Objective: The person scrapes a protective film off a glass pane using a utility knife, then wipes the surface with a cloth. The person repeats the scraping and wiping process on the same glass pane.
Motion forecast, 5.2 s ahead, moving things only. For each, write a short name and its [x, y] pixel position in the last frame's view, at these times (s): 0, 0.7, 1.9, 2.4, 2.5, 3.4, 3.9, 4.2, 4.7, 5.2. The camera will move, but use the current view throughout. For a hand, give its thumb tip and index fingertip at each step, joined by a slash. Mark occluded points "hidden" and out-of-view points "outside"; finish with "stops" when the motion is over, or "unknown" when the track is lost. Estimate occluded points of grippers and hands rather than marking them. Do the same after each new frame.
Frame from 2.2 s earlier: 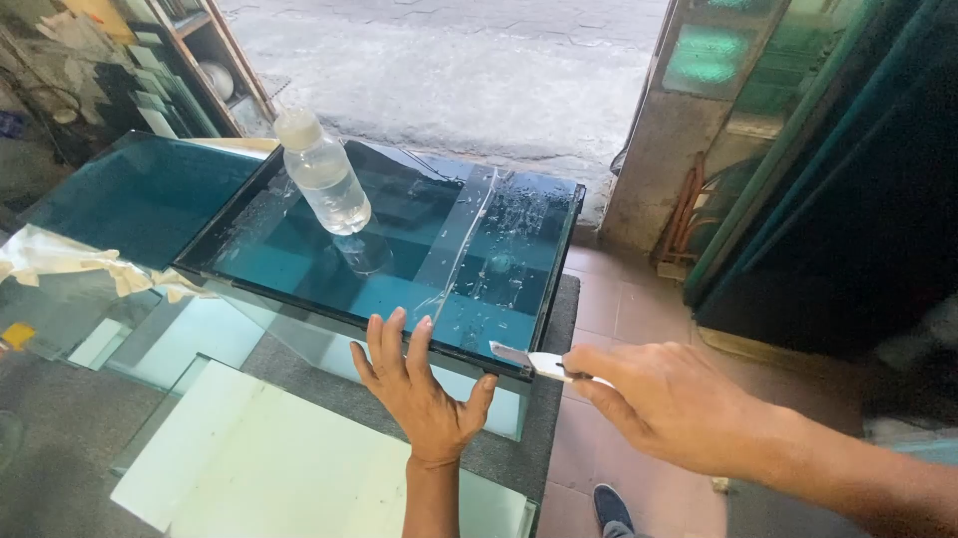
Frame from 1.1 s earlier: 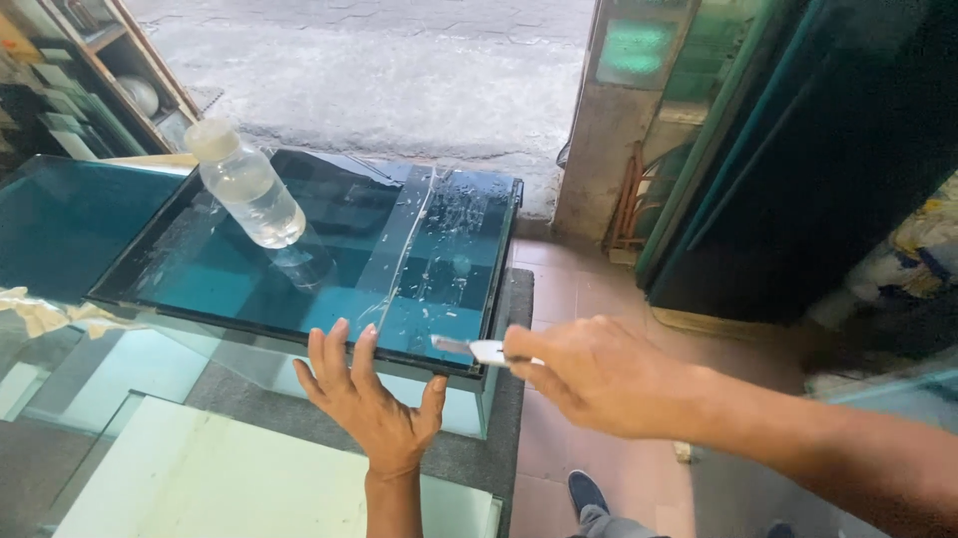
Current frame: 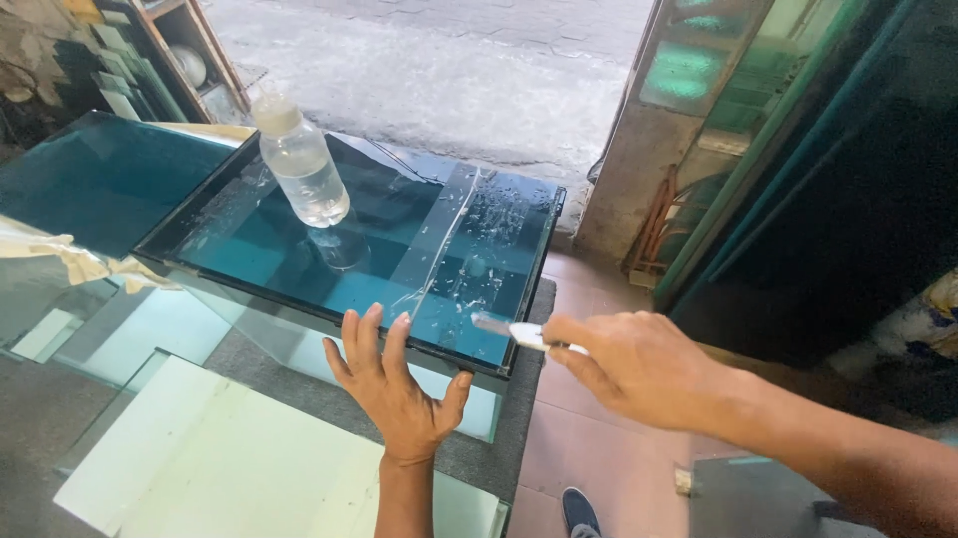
white utility knife: [530, 335] [524, 359] [538, 307] [536, 312] [528, 342] [532, 330] [573, 264] [647, 361] [653, 349] [527, 356]
left hand: [466, 371]/[407, 317] [465, 372]/[408, 319] [465, 373]/[408, 320] [464, 373]/[408, 319] [463, 373]/[407, 320] [464, 369]/[410, 319] [461, 373]/[414, 317] [488, 354]/[432, 302] [437, 330]/[437, 342] [521, 431]/[490, 418]
right hand: [559, 356]/[555, 347] [552, 375]/[557, 371] [566, 326]/[566, 322] [563, 337]/[572, 333] [554, 359]/[563, 355] [559, 345]/[568, 342] [594, 281]/[597, 277] [657, 374]/[646, 368] [666, 375]/[651, 354] [572, 379]/[541, 360]

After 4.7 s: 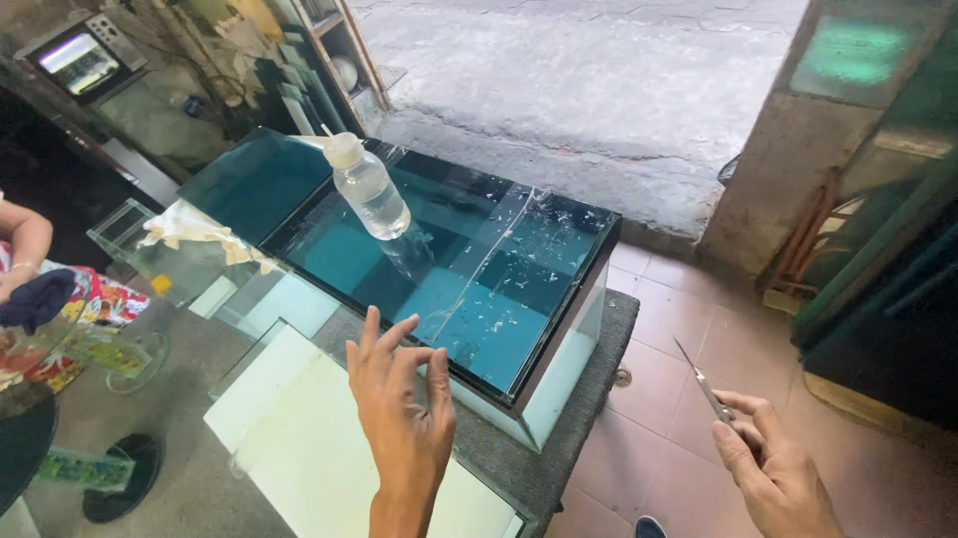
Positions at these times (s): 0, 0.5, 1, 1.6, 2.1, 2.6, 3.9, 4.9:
white utility knife: [713, 399] [534, 389] [536, 360] [538, 373] [530, 382] [532, 369] [548, 351] [560, 346]
left hand: [442, 353]/[443, 364] [516, 460]/[494, 439] [518, 480]/[495, 442] [539, 479]/[540, 422] [616, 460]/[598, 403] [594, 412]/[565, 395] [611, 417]/[591, 377] [644, 433]/[617, 382]
right hand: [721, 432]/[711, 405] [573, 422]/[549, 396] [556, 390]/[547, 373] [570, 409]/[549, 387] [548, 418]/[539, 396] [565, 412]/[567, 416] [574, 405]/[584, 397] [582, 398]/[601, 396]

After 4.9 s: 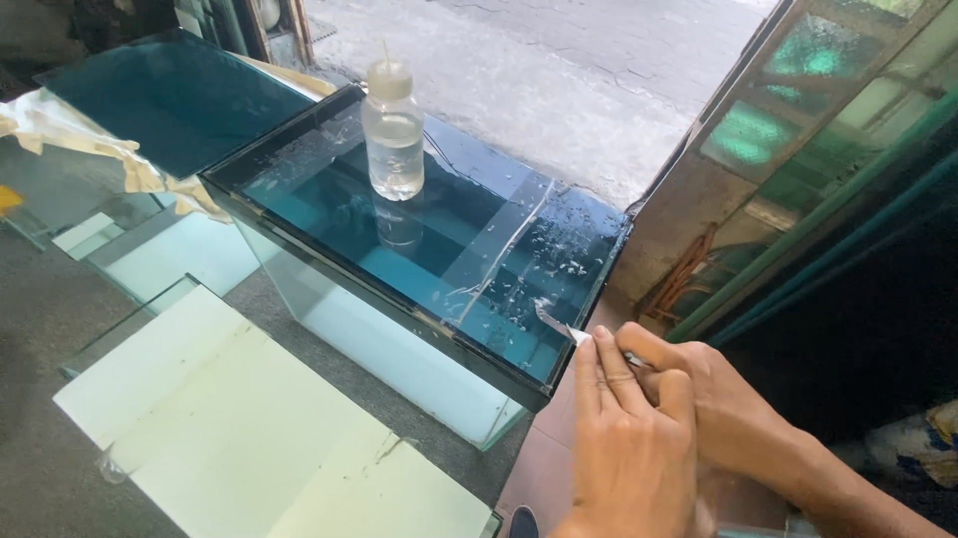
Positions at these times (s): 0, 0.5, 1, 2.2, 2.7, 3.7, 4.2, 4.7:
white utility knife: [585, 339] [578, 315] [580, 310] [602, 292] [576, 314] [581, 293] [584, 305] [594, 268]
left hand: [668, 426]/[646, 377] [693, 463]/[643, 340] [681, 452]/[646, 349] [685, 371]/[672, 327] [656, 438]/[636, 343] [637, 318]/[636, 307] [646, 337]/[641, 313] [649, 285]/[645, 282]
right hand: [608, 391]/[627, 390] [602, 359]/[599, 349] [601, 366]/[599, 333] [620, 337]/[620, 325] [602, 364]/[601, 348] [602, 357]/[617, 346] [605, 355]/[587, 310] [616, 360]/[602, 315]

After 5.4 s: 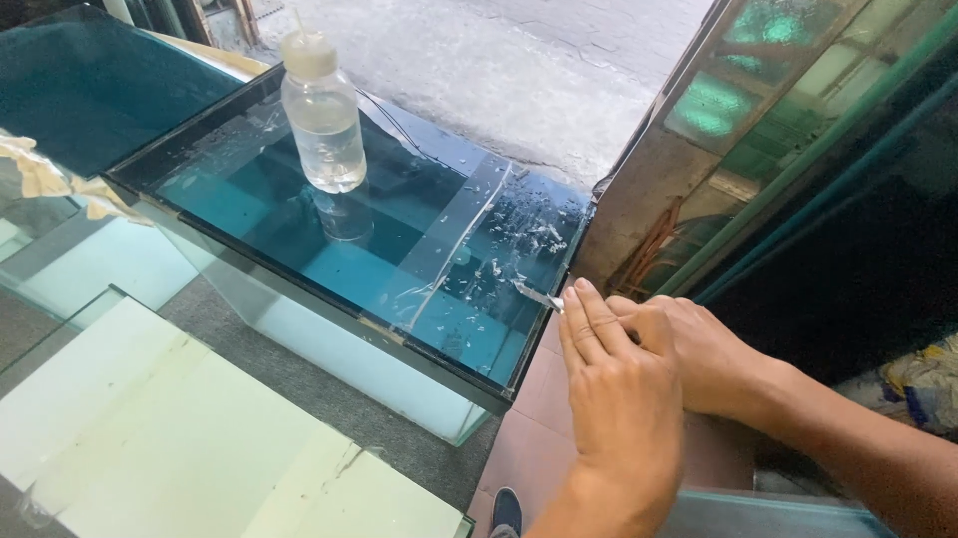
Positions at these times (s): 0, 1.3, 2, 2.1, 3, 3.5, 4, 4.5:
white utility knife: [561, 305] [555, 268] [565, 275] [559, 296] [558, 272] [557, 293] [544, 293] [543, 281]
left hand: [623, 335]/[625, 317] [610, 283]/[610, 278] [627, 287]/[620, 283] [626, 319]/[615, 301] [617, 293]/[609, 276] [623, 303]/[620, 300] [610, 324]/[591, 299] [567, 499]/[527, 458]
right hand: [586, 358]/[586, 334] [584, 328]/[585, 305] [603, 340]/[616, 322] [584, 350]/[566, 287] [592, 332]/[606, 314] [583, 350]/[575, 303] [572, 356]/[557, 312] [547, 306]/[593, 329]

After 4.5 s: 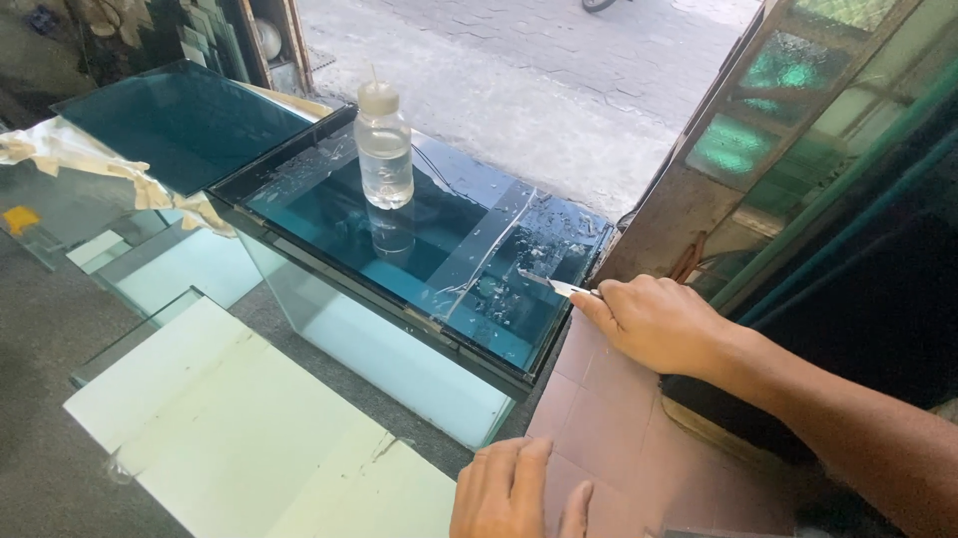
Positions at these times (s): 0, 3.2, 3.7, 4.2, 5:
white utility knife: [570, 290] [634, 404] [645, 428] [643, 424] [602, 319]
clear plastic squeeze bottle: [383, 148] [423, 213] [478, 225] [502, 226] [405, 153]
left hand: [588, 489]/[551, 449] [387, 244]/[420, 181] [435, 225]/[471, 196] [452, 233]/[493, 195] [444, 193]/[368, 136]
right hand: [573, 311]/[616, 336] [640, 409]/[633, 434] [651, 432]/[643, 460] [651, 431]/[644, 461] [621, 333]/[645, 342]

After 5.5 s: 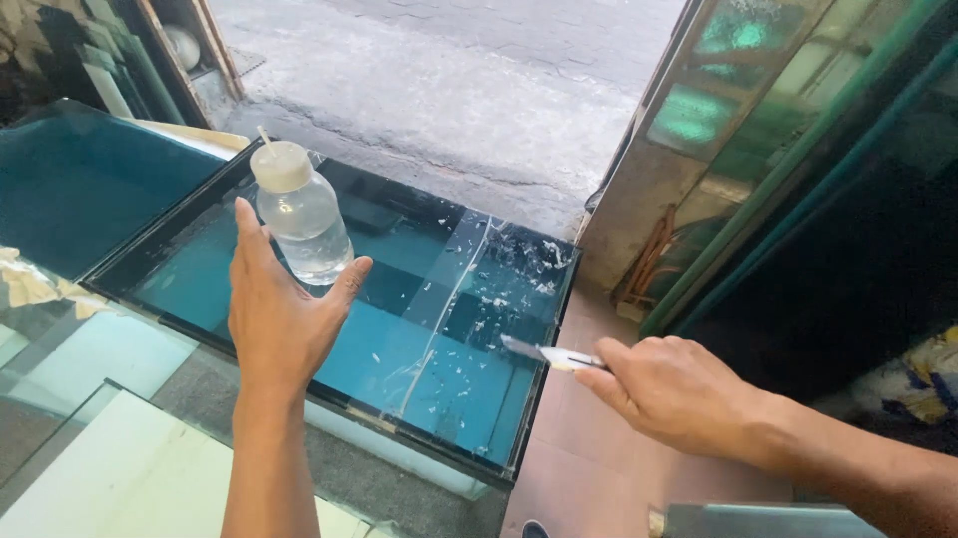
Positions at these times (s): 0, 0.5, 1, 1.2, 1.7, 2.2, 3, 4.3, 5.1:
white utility knife: [566, 359] [582, 326] [565, 326] [562, 335] [559, 360] [553, 356] [584, 311] [589, 282] [568, 303]
right hand: [580, 377]/[611, 384] [591, 341]/[623, 365] [574, 342]/[613, 362] [573, 355]/[610, 359] [569, 380]/[613, 385] [571, 387]/[607, 389] [594, 335]/[636, 340] [594, 295]/[629, 312] [577, 316]/[614, 327]

